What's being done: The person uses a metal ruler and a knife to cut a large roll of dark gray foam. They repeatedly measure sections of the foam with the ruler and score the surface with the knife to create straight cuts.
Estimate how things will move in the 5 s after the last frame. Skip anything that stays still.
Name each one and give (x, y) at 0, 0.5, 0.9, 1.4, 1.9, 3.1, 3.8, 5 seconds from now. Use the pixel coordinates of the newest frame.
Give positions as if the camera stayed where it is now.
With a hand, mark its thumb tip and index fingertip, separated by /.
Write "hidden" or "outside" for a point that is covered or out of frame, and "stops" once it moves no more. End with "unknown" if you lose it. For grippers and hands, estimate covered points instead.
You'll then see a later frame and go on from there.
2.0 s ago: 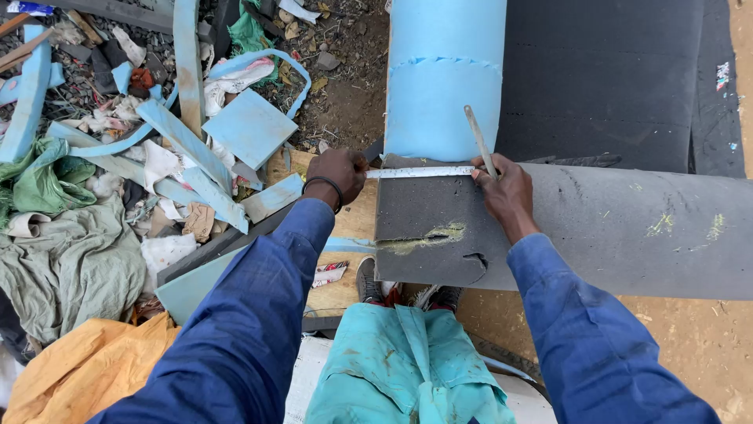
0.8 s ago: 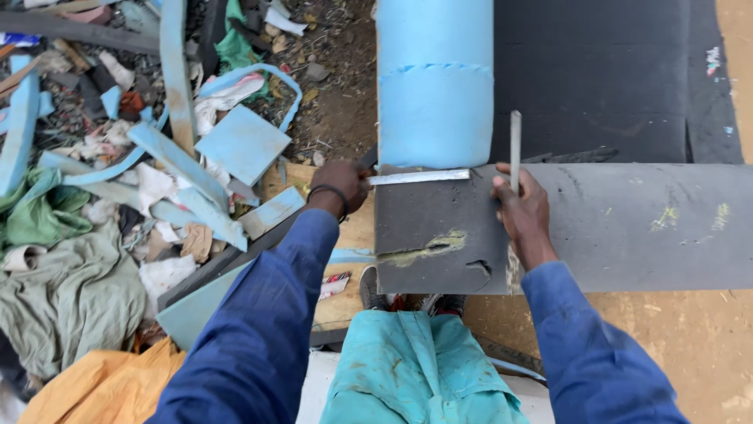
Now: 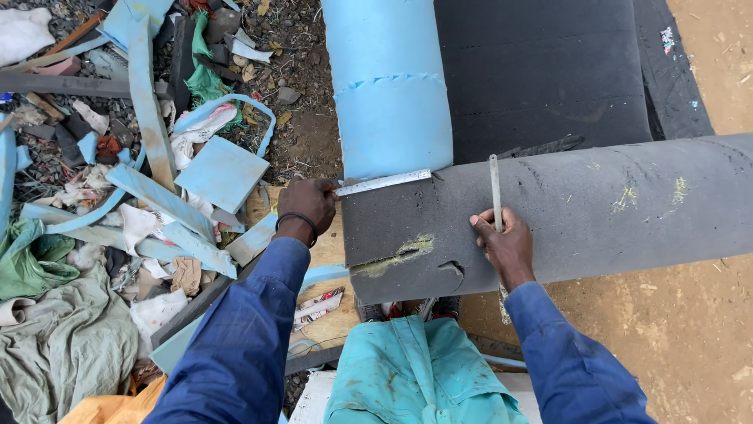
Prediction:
yellow tape measure with white blade: (376, 184) (377, 189) (379, 186) (386, 213) (393, 285) (399, 278) (375, 216) (378, 244)
long thin knife with wrapped handle: (499, 233) (499, 233) (501, 232) (501, 230) (493, 275) (491, 324) (479, 334) (475, 355)
left hand: (332, 194)/(335, 191) (329, 198)/(331, 195) (333, 196)/(335, 194) (332, 228)/(332, 227) (349, 297)/(350, 294) (353, 292)/(358, 283) (318, 232)/(330, 229) (328, 256)/(331, 257)
right hand: (473, 218)/(481, 222) (472, 218)/(480, 221) (471, 218)/(480, 221) (471, 215)/(479, 218) (491, 254)/(474, 268) (479, 327)/(485, 320) (471, 337)/(471, 331) (469, 350)/(463, 348)

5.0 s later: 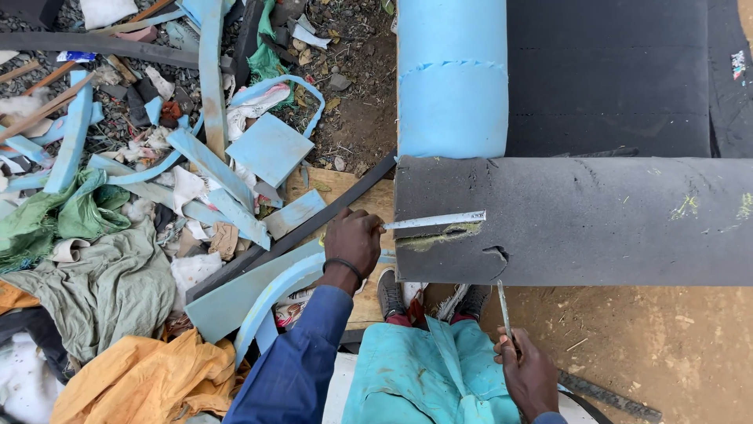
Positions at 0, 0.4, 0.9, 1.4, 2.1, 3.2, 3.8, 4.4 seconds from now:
yellow tape measure with white blade: (427, 221) (436, 197) (432, 197) (432, 198) (431, 200) (434, 256) stops
long thin knife with wrapped handle: (509, 342) (516, 291) (509, 247) (508, 245) (512, 271) (512, 332) (503, 325) (500, 323)
left hand: (378, 226)/(380, 228) (386, 199)/(391, 204) (389, 198)/(389, 197) (390, 196)/(385, 198) (384, 200)/(385, 201) (389, 257)/(388, 256) stops
right hand: (505, 336)/(497, 335) (514, 289)/(522, 254) (510, 246)/(501, 216) (511, 243)/(502, 211) (510, 268)/(502, 237) (507, 325)/(501, 314) (499, 320)/(495, 315) (500, 323)/(493, 315)

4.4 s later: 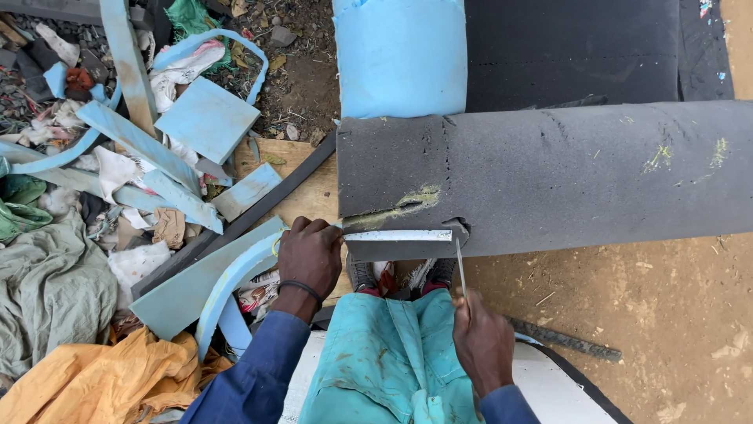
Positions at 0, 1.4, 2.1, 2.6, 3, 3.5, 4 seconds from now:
yellow tape measure with white blade: (391, 236) (390, 263) (387, 254) (387, 257) (385, 252) (381, 248) (388, 256)
long thin knife with wrapped handle: (466, 302) (472, 312) (440, 297) (438, 285) (441, 291) (439, 281) (439, 283)
left hand: (341, 239)/(340, 237) (345, 268)/(346, 265) (344, 261)/(344, 258) (345, 264)/(346, 261) (344, 262)/(343, 255) (344, 260)/(341, 252) (344, 264)/(345, 261)
right hand: (465, 302)/(458, 293) (467, 311)/(460, 301) (439, 303)/(433, 298) (437, 294)/(433, 285) (438, 298)/(435, 291) (439, 294)/(433, 288) (438, 294)/(433, 285)

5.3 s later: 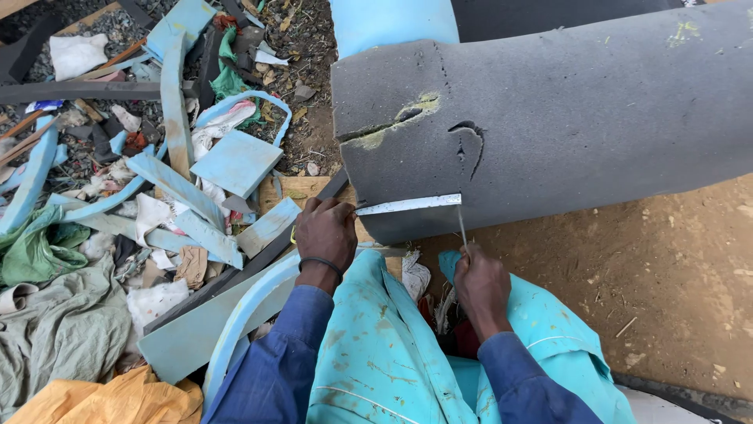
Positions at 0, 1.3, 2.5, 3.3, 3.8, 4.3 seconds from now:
yellow tape measure with white blade: (402, 205) (512, 179) stops
long thin knife with wrapped handle: (466, 247) (595, 242) (580, 206) (585, 195) (586, 197) (593, 199)
left hand: (351, 213)/(354, 211) (455, 190)/(459, 187) stops
right hand: (466, 261)/(461, 255) (592, 241)/(580, 226) (563, 185)/(557, 193) (559, 174)/(560, 181) (566, 173)/(566, 179) (571, 174)/(571, 183)

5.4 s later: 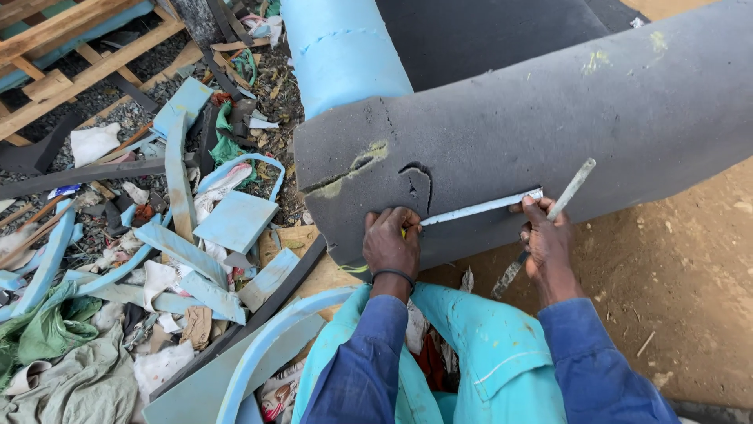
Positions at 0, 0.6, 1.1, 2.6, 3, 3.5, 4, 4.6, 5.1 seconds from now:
yellow tape measure with white blade: (473, 210) (472, 211) (472, 212) (473, 207) (448, 118) (443, 128) (449, 131) (442, 134) (442, 136)
long thin knife with wrapped handle: (547, 221) (578, 234) (553, 227) (595, 333) (601, 319) (630, 279) (568, 266) (558, 134) (559, 148)
left hand: (416, 230)/(414, 227) (416, 230)/(412, 226) (418, 231)/(415, 228) (415, 233)/(414, 229) (388, 143)/(393, 142) (393, 151)/(390, 147) (396, 150)/(396, 145) (389, 149)/(393, 144) (389, 153)/(390, 147)
right hand: (527, 198)/(527, 204) (576, 236)/(566, 245) (548, 232)/(537, 236) (590, 327)/(580, 312) (594, 311)/(589, 300) (622, 274)/(614, 257) (563, 263)/(547, 282) (572, 137)/(560, 120) (578, 150)/(560, 138)

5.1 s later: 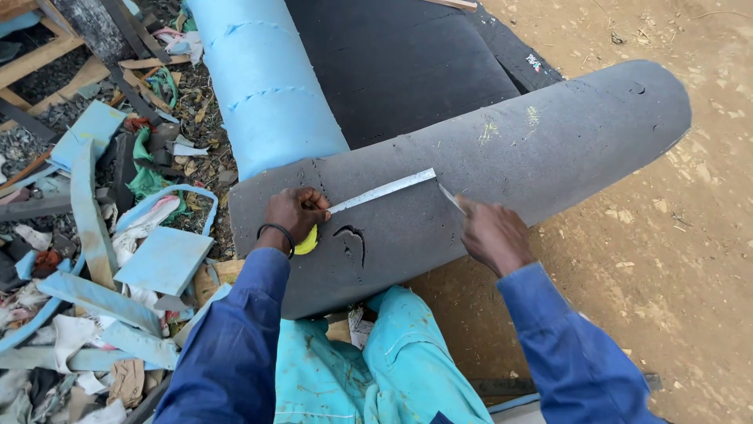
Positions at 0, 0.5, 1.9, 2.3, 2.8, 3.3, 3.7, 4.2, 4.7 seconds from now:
yellow tape measure with white blade: (371, 196) (370, 192) (356, 162) (357, 165) (358, 164) (358, 166) (360, 165) (381, 205) (392, 231)
long thin knife with wrapped handle: (465, 211) (464, 202) (481, 254) (478, 259) (486, 208) (493, 187) (539, 197) (530, 323) (512, 340)
left hand: (324, 213)/(325, 207) (325, 210)/(326, 203) (315, 184)/(317, 176) (312, 184)/(318, 180) (313, 183)/(318, 180) (318, 181)/(318, 176) (318, 180)/(319, 175) (321, 220)/(326, 220) (337, 249)/(341, 248)
right hand: (478, 216)/(466, 201) (471, 210)/(461, 206) (481, 260)/(471, 239) (480, 267)/(466, 249) (482, 208)/(468, 186) (456, 173)/(439, 152) (483, 184)/(468, 177) (530, 331)/(522, 312) (500, 333)/(490, 313)

